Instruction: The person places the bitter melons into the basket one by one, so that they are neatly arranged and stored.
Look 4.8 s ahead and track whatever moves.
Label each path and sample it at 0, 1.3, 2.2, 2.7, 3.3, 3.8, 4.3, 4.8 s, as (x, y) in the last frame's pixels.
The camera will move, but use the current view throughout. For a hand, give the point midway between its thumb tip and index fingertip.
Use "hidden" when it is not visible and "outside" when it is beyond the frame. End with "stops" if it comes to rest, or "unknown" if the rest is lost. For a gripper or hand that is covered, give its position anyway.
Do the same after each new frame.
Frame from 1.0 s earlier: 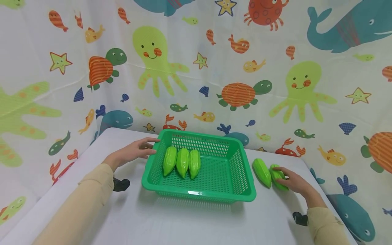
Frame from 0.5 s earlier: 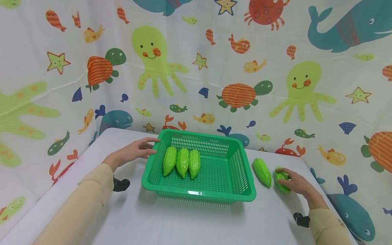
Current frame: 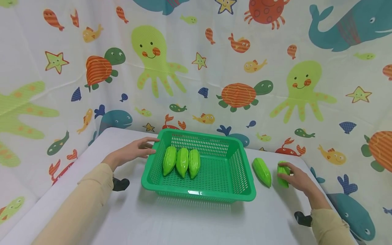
green bitter melon: (284, 175) (251, 150) (228, 149) (218, 145) (210, 149) (208, 157) (207, 163) (206, 164)
right hand: (275, 171) (245, 146) (222, 143) (211, 140) (201, 146) (199, 155) (199, 160) (198, 161)

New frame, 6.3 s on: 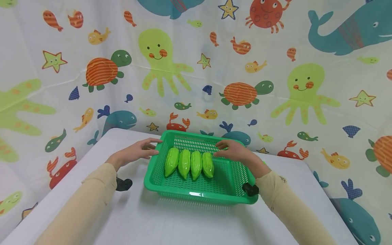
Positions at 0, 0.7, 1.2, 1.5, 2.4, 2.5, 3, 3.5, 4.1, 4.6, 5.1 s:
right hand: (212, 151) (244, 153) (260, 161) (264, 163) (267, 165) (266, 165) (261, 168) (259, 169) (258, 170) (257, 172) (257, 168)

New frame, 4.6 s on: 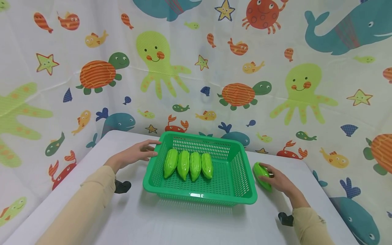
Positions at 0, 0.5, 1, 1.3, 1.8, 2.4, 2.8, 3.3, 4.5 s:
green bitter melon: (263, 176) (262, 173) (260, 160) (257, 158) (249, 149) (233, 144) (224, 147) (220, 152) hidden
right hand: (257, 172) (256, 168) (255, 154) (252, 151) (244, 143) (228, 137) (217, 141) (212, 147) unknown

